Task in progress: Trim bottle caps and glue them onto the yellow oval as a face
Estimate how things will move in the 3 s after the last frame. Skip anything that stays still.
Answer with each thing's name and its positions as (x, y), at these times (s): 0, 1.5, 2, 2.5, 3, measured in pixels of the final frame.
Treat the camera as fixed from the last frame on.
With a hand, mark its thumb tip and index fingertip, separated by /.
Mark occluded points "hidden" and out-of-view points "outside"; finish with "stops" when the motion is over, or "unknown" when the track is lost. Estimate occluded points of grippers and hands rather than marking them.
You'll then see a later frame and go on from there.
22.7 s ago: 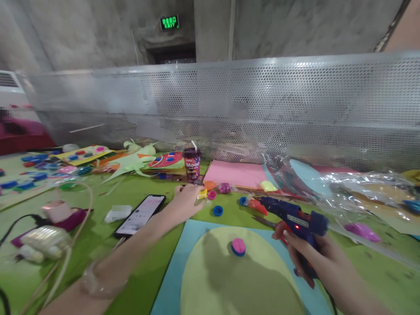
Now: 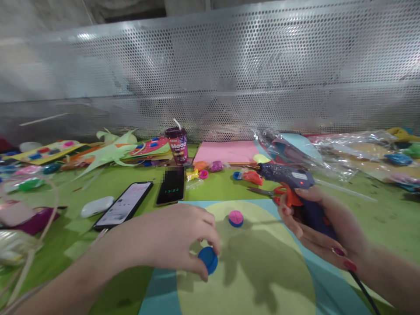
dark blue hot glue gun: (291, 181) (289, 182) (293, 182) (313, 166) (314, 168)
blue bottle cap: (208, 260) (210, 269) (208, 270) stops
left hand: (212, 270)/(222, 262) (213, 289)/(210, 272) (213, 258)/(216, 268) (233, 185)/(240, 178) (241, 176)/(243, 164)
right hand: (294, 191)/(288, 213) (292, 196)/(284, 218) (294, 194)/(288, 216) (309, 177)/(305, 193) (305, 179)/(299, 198)

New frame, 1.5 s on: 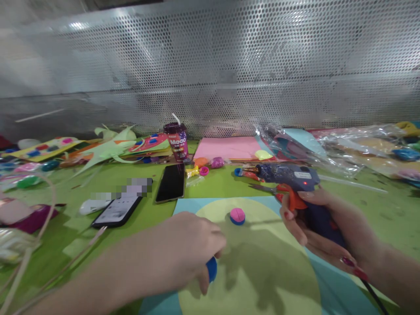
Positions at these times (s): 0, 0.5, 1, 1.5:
dark blue hot glue gun: (295, 179) (300, 178) (321, 161) (322, 164)
left hand: (215, 289)/(211, 271) (214, 257)/(217, 266) (234, 182)/(242, 175) (243, 172)/(245, 160)
right hand: (298, 194)/(290, 217) (300, 191)/(293, 215) (317, 173)/(312, 191) (313, 175)/(306, 195)

